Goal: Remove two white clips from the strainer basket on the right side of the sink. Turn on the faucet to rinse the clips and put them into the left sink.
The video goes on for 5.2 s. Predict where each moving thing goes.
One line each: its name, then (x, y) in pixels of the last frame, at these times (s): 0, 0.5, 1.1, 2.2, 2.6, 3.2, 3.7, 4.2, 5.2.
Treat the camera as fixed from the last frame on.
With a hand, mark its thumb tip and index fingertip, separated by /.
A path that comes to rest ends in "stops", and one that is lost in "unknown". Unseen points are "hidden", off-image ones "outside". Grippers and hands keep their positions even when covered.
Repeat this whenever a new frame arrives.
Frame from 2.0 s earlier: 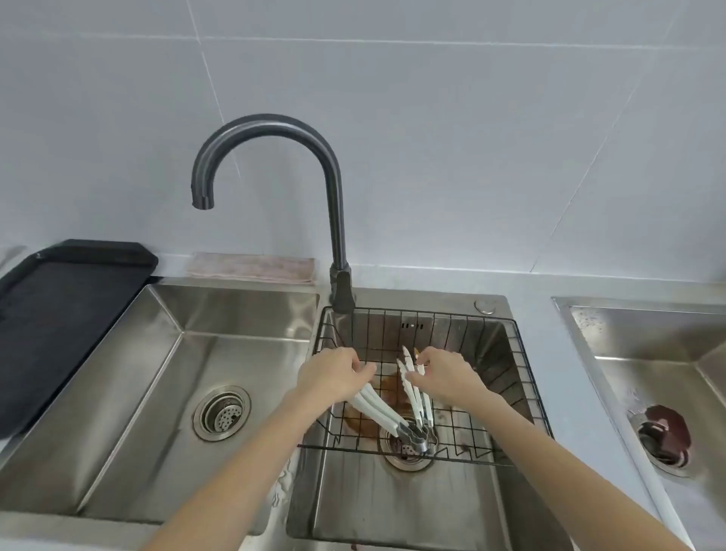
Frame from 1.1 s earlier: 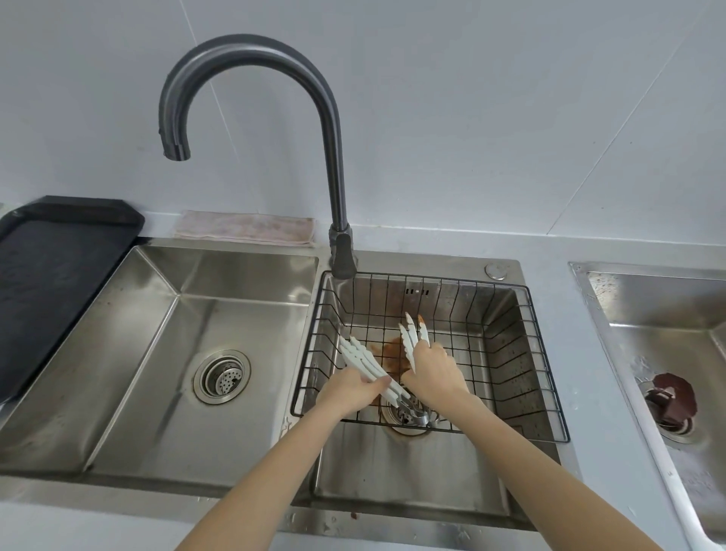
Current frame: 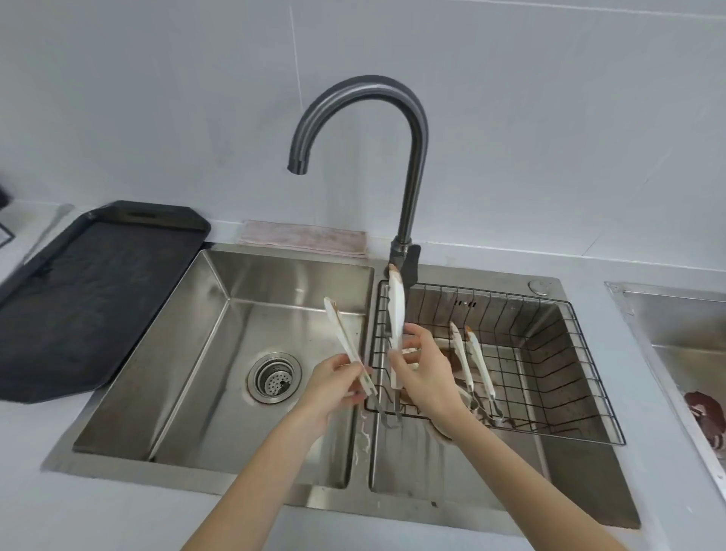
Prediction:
white tongs: (374, 344) (289, 326) (262, 299) (263, 320) (262, 301) (261, 301) (295, 310) (321, 321) (320, 344)
left hand: (359, 367)/(370, 365) (276, 339)/(283, 344) (245, 312)/(249, 313) (239, 328)/(247, 330) (243, 302)/(235, 290) (240, 311)/(239, 300) (279, 321)/(291, 317) (303, 310)/(314, 313) (305, 275)/(318, 278)
right hand: (389, 347)/(399, 320) (291, 328)/(310, 308) (398, 246)/(413, 244) (294, 290)/(307, 292) (297, 280)/(288, 281) (293, 266)/(285, 263) (302, 266)/(302, 271) (320, 268)/(320, 276) (341, 327)/(320, 336)

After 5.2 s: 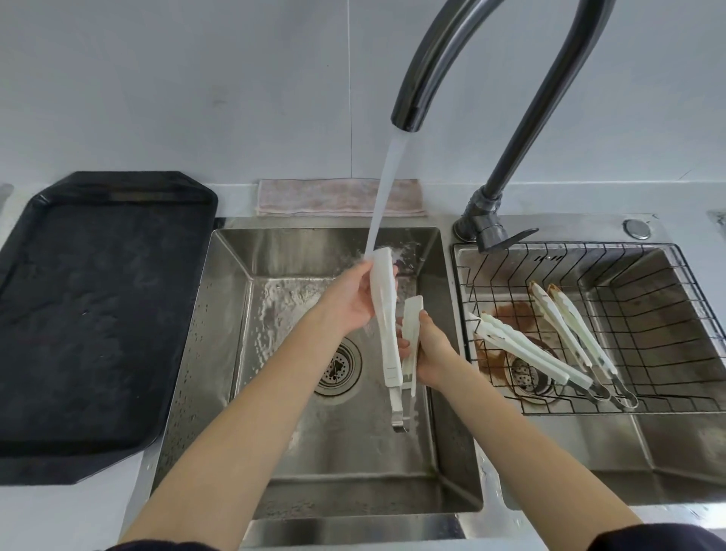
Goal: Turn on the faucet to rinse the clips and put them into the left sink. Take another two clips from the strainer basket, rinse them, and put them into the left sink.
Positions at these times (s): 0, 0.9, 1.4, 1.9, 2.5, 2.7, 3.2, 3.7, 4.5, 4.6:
white tongs: (397, 335) (349, 305) (360, 334) (361, 362) (358, 360) (358, 359) (358, 368) stops
left hand: (376, 259)/(395, 261) (305, 277)/(320, 289) (333, 327)/(326, 305) (339, 349)/(336, 335) (344, 343)/(340, 331) (344, 338)/(335, 326) (373, 342)/(363, 310) (485, 347)/(463, 300) (562, 359)/(526, 341) (558, 358)/(525, 339)
right hand: (417, 310)/(392, 322) (356, 256)/(352, 263) (380, 291)/(378, 291) (384, 328)/(387, 327) (384, 329)/(376, 335) (381, 327)/(385, 331) (393, 316)/(399, 300) (534, 337)/(525, 305) (575, 334)/(562, 318) (574, 334)/(562, 315)

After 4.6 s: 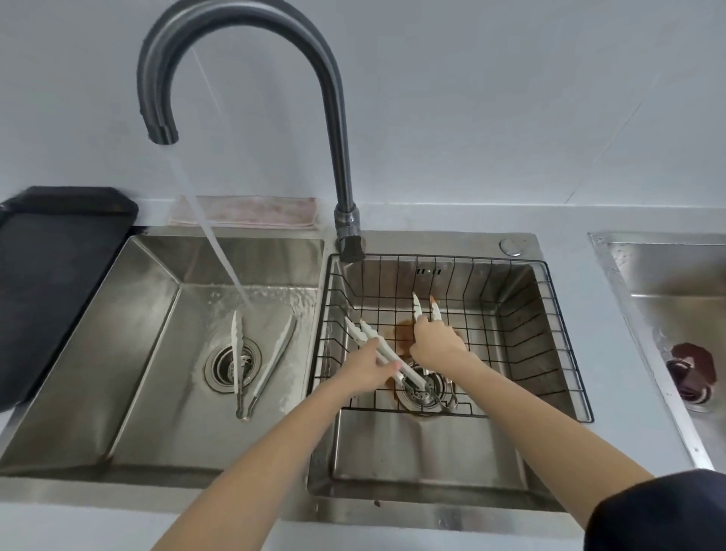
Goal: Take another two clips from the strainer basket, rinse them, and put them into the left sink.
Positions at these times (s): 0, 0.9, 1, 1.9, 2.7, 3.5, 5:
white tongs: (402, 347) (349, 347) (317, 348) (188, 319) (199, 319) (201, 342) (254, 324)
left hand: (399, 360)/(385, 344) (326, 357)/(300, 339) (298, 354)/(275, 335) (164, 314)/(159, 296) (173, 320)/(178, 315) (186, 349)/(202, 346) (244, 285)/(249, 288)
right hand: (425, 341)/(425, 324) (361, 349)/(376, 324) (335, 351)/(351, 320) (217, 319)/(223, 314) (241, 295)/(225, 297) (228, 265)/(233, 275) (296, 319)/(269, 322)

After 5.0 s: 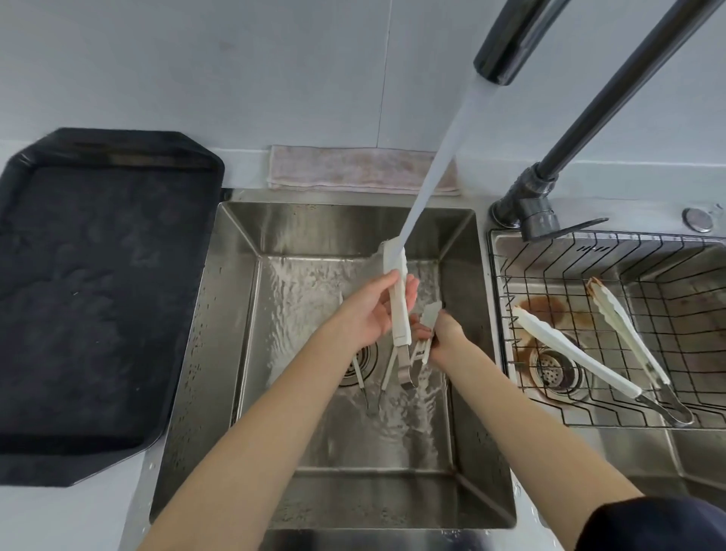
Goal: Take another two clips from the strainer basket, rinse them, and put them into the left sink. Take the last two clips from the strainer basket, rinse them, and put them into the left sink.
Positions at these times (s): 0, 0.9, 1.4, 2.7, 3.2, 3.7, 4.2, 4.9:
white tongs: (411, 318) (412, 327) (365, 307) (375, 374) (374, 371) (374, 382) stops
left hand: (406, 273)/(413, 277) (380, 233)/(395, 261) (312, 264)/(327, 268) (353, 356)/(349, 340) (347, 350)/(346, 331) (386, 341)/(369, 305) (532, 347)/(512, 288) (602, 376)/(580, 332)
right hand: (433, 304)/(411, 311) (445, 283)/(419, 296) (382, 249)/(381, 242) (406, 333)/(401, 346) (406, 338)/(416, 330) (422, 329)/(435, 292) (558, 333)/(565, 290) (638, 346)/(623, 321)

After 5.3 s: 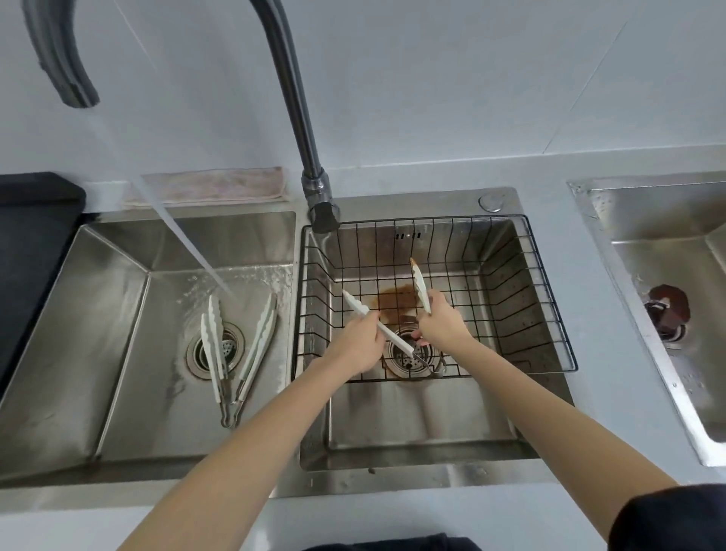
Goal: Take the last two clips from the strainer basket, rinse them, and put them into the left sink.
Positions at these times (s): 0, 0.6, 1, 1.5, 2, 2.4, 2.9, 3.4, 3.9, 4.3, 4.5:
white tongs: (400, 311) (334, 304) (236, 334) (182, 332) (183, 325) (172, 304) (165, 301) (205, 303) (215, 297) (221, 291) (217, 296)
left hand: (381, 324)/(379, 313) (311, 316)/(299, 294) (211, 349)/(190, 320) (158, 341)/(172, 338) (157, 337)/(168, 330) (143, 312)/(145, 291) (134, 305)/(133, 282) (197, 316)/(213, 305) (208, 302)/(225, 299) (197, 273)/(217, 272) (193, 277)/(201, 269)
right hand: (422, 314)/(425, 293) (349, 316)/(363, 287) (258, 304)/(256, 301) (189, 291)/(197, 287) (200, 278)/(186, 280) (211, 268)/(191, 270) (196, 260)/(194, 254) (188, 239)/(225, 216) (194, 237)/(227, 209) (242, 259)/(267, 241) (257, 269)/(271, 261)

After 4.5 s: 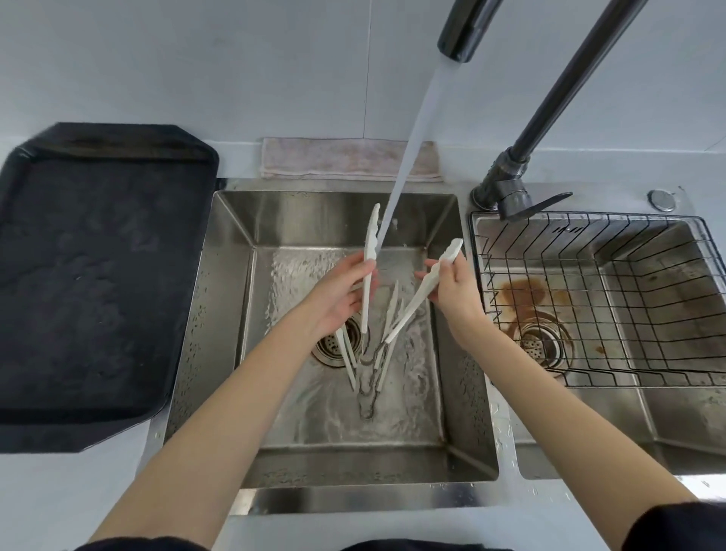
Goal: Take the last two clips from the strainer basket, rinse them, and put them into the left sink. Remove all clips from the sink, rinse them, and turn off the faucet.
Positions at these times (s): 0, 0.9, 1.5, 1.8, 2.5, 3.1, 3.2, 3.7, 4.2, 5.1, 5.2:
white tongs: (366, 348) (366, 348) (366, 348) (366, 348) (366, 348) (366, 348) (366, 348) (367, 335) (358, 304) (362, 265) (376, 270)
white tongs: (366, 364) (366, 364) (366, 364) (366, 364) (366, 364) (366, 364) (366, 364) (367, 349) (360, 322) (363, 287) (377, 291)
white tongs: (394, 285) (399, 284) (346, 282) (358, 306) (364, 373) (363, 369) (363, 367) (365, 365) (362, 338) (367, 309) (377, 314)
left hand: (377, 263)/(381, 255) (396, 204)/(410, 219) (300, 247)/(315, 251) (327, 274)/(332, 273) (334, 357)/(319, 320) (346, 341)/(321, 327) (353, 338)/(321, 328) (354, 336)/(332, 333) (345, 309)/(342, 305) (358, 284)/(357, 269) (365, 285)/(363, 269)
right hand: (444, 260)/(442, 249) (429, 262)/(419, 250) (362, 224)/(376, 214) (383, 254)/(380, 253) (397, 330)/(399, 328) (400, 329)/(410, 329) (390, 329)/(407, 333) (374, 340)/(404, 324) (367, 302)/(382, 292) (376, 262)/(378, 252) (388, 266)/(390, 263)

